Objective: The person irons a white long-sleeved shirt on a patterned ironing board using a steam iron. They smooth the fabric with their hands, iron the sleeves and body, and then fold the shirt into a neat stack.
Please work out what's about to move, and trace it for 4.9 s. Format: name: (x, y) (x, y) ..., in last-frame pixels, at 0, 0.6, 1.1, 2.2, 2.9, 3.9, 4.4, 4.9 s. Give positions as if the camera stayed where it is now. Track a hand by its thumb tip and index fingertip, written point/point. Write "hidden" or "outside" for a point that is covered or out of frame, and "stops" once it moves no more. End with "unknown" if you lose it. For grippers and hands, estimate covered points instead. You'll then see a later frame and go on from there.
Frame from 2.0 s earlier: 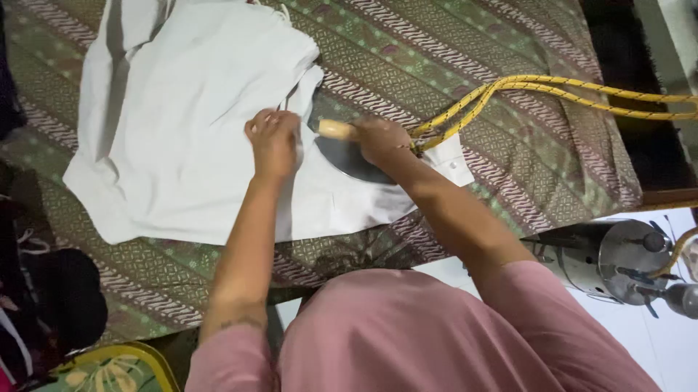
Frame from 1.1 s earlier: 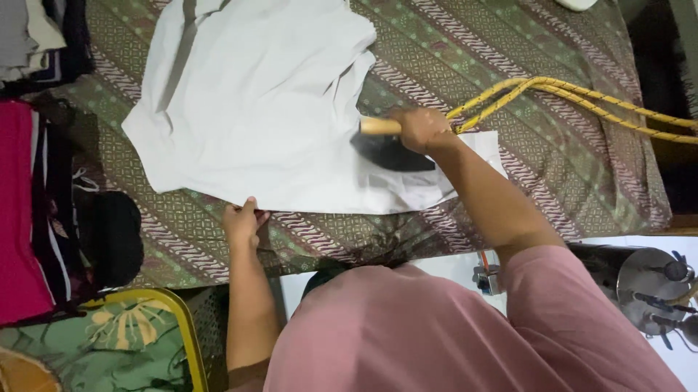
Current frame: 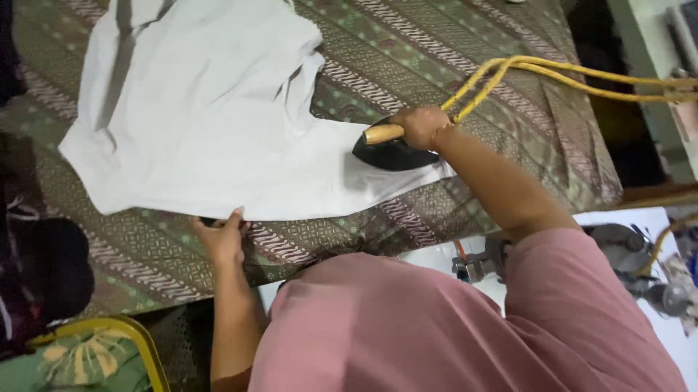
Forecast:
white long-sleeved shirt: (202, 109) (214, 123) (233, 114) (226, 93) (228, 88) (228, 87) (230, 87) (222, 84)
black steam iron with wooden handle: (397, 147) (322, 163) (328, 201) (354, 211) (397, 194) (442, 184) (407, 204) (461, 183)
left hand: (239, 209)/(197, 215) (232, 217)/(209, 223) (227, 215)/(214, 218) (228, 184)/(210, 188) (243, 192)/(236, 188) (245, 192)/(232, 190) (241, 194)/(231, 189) (241, 189)/(223, 191)
right hand: (404, 133)/(395, 128) (319, 149)/(307, 149) (315, 185)/(318, 185) (361, 209)/(354, 196) (412, 187)/(402, 175) (462, 175)/(459, 163) (411, 192)/(409, 189) (479, 180)/(482, 170)

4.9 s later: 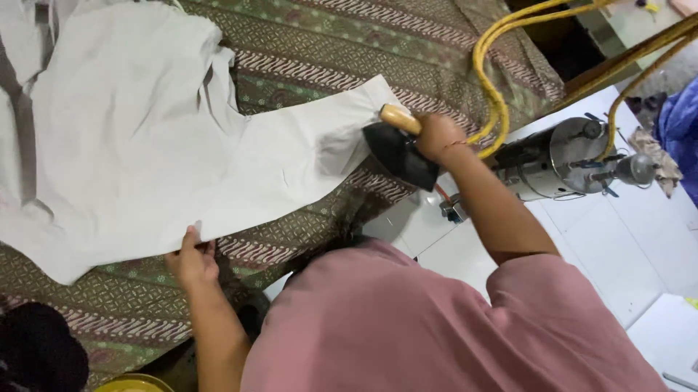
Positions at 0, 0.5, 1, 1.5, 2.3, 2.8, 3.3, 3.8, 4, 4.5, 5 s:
white long-sleeved shirt: (125, 131) (122, 138) (118, 146) (116, 141) (143, 183) (155, 165) (146, 169) (150, 170) (150, 169) (161, 171) (151, 187)
black steam iron with wooden handle: (404, 147) (390, 153) (369, 159) (432, 139) (336, 127) (309, 143) (299, 131) (383, 57) (393, 44) (405, 39) (405, 39)
left hand: (189, 229)/(172, 237) (177, 238)/(157, 250) (173, 239)/(157, 260) (176, 240)/(160, 256) (197, 262)/(187, 274) (201, 259)/(197, 265) (200, 263)/(198, 268) (197, 269)/(192, 276) (197, 269)/(174, 283) (199, 278)/(194, 275) (177, 325)/(170, 325)
right hand: (418, 138)/(420, 128) (398, 160)/(385, 136) (373, 149)/(369, 148) (447, 130)/(440, 116) (335, 106)/(334, 114) (304, 123)/(298, 125) (301, 109)/(303, 111) (391, 35)/(386, 27) (399, 31)/outside (352, 138)/(353, 140) (244, 135)/(255, 116)

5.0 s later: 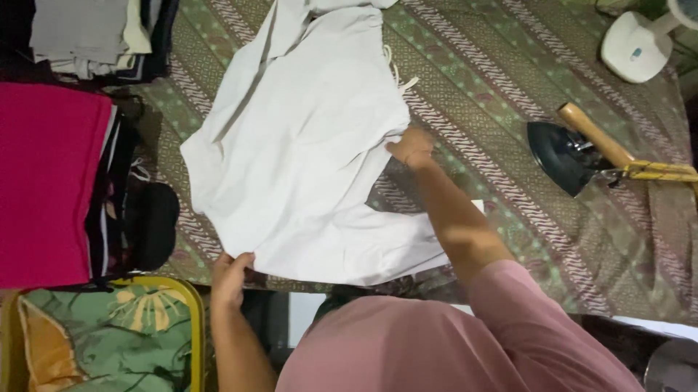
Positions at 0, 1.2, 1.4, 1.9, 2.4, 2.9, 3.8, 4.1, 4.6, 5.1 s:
white long-sleeved shirt: (303, 142) (350, 152) (349, 149) (346, 151) (337, 147) (355, 148) (369, 152) (359, 153) (347, 151) (335, 170)
black steam iron with wooden handle: (570, 152) (570, 152) (570, 152) (570, 152) (570, 152) (570, 152) (570, 152) (596, 154) (550, 179) (413, 189)
left hand: (250, 255)/(244, 251) (339, 265)/(330, 255) (347, 268)/(342, 271) (307, 269)/(296, 281) (444, 259)/(441, 249) (454, 242)/(446, 222) (471, 282)/(449, 238) (352, 238)/(332, 225) (297, 250)/(281, 255) (302, 264)/(292, 265)
right hand: (389, 146)/(405, 137) (486, 234)/(495, 203) (513, 260)/(520, 238) (468, 190)/(476, 184) (464, 179)/(468, 171) (457, 176)/(464, 147) (484, 116)/(495, 90) (598, 149)/(616, 139) (564, 168)/(563, 156) (424, 177)/(413, 164)

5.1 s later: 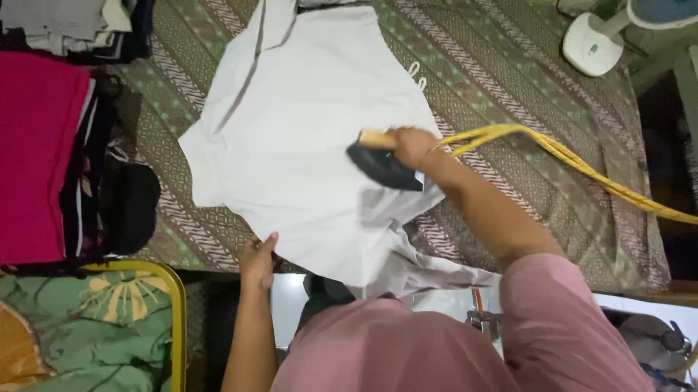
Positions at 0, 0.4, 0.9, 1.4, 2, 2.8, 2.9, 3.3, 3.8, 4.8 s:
white long-sleeved shirt: (311, 142) (296, 130) (294, 135) (306, 129) (322, 113) (316, 117) (319, 118) (330, 120) (341, 120) (302, 77)
black steam iron with wooden handle: (388, 160) (370, 100) (353, 164) (351, 135) (438, 120) (389, 173) (372, 173) (422, 152) (499, 131) (352, 47)
left hand: (277, 234)/(268, 236) (266, 236)/(262, 243) (250, 232)/(253, 238) (240, 213)/(226, 223) (224, 179)/(228, 188) (215, 178)/(214, 183) (214, 176)/(210, 182) (225, 171)/(219, 180) (228, 185)/(225, 197) (217, 79)/(204, 84)
right hand: (399, 148)/(388, 136) (389, 80)/(384, 76) (362, 152)/(355, 150) (346, 120)/(342, 117) (452, 108)/(446, 98) (385, 167)/(382, 164) (363, 166)/(357, 165) (425, 137)/(418, 137) (513, 118)/(509, 107) (365, 54)/(363, 55)

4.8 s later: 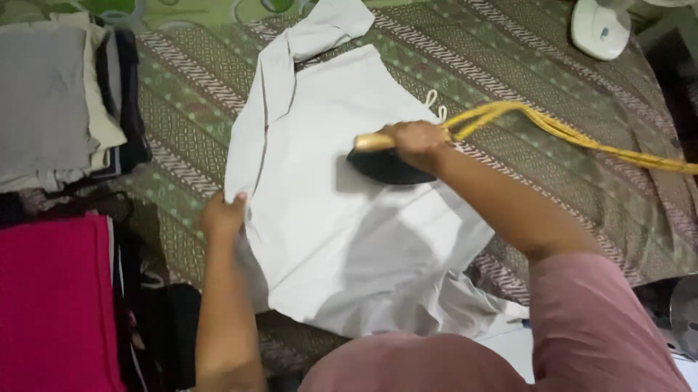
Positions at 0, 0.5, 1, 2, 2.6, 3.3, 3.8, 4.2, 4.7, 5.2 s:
white long-sleeved shirt: (344, 196) (318, 151) (350, 163) (342, 159) (337, 163) (337, 163) (337, 182) (348, 177) (355, 185) (345, 191)
black steam iron with wooden handle: (393, 159) (377, 64) (364, 146) (318, 132) (267, 169) (266, 189) (390, 142) (397, 116) (383, 172) (302, 227)
left hand: (242, 195)/(229, 200) (209, 185)/(215, 192) (249, 122)/(240, 126) (212, 169)/(214, 180) (208, 226)/(210, 234) (222, 261)/(206, 260) (219, 209)/(212, 222) (220, 217)/(219, 224) (239, 213)/(232, 225) (221, 291)/(212, 289)
right hand: (391, 137)/(387, 136) (385, 32)/(382, 34) (367, 133)/(360, 130) (314, 114)/(317, 119) (263, 158)/(262, 156) (253, 176)/(257, 180) (399, 122)/(393, 121) (404, 88)/(403, 89) (401, 158)/(407, 158) (295, 212)/(291, 214)

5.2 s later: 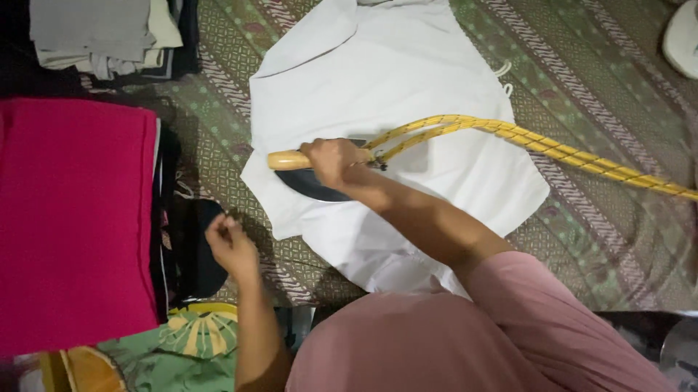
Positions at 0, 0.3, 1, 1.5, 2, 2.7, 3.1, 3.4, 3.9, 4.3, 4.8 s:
white long-sleeved shirt: (382, 136) (382, 136) (394, 102) (386, 97) (383, 125) (376, 133) (381, 138) (397, 148) (427, 144) (411, 146) (411, 149)
black steam iron with wooden handle: (321, 172) (319, 176) (486, 67) (467, 52) (507, 122) (487, 135) (464, 148) (534, 134) (627, 130) stops
left hand: (231, 221)/(222, 217) (214, 209)/(216, 209) (247, 146)/(245, 156) (242, 145)/(243, 163) (239, 153)/(239, 160) (237, 152)/(240, 158) (247, 164)/(242, 168) (295, 210)/(268, 201) (411, 286)/(433, 266) (433, 290)/(451, 274) (448, 275)/(447, 273)
right hand: (316, 156)/(312, 157) (309, 166)/(310, 161) (509, 42)/(504, 42) (481, 23)/(480, 16) (526, 112)/(525, 104) (501, 121)/(495, 123) (469, 131)/(460, 124) (549, 112)/(537, 109) (575, 160)/(590, 146) (551, 192)/(546, 172) (560, 177)/(554, 166)

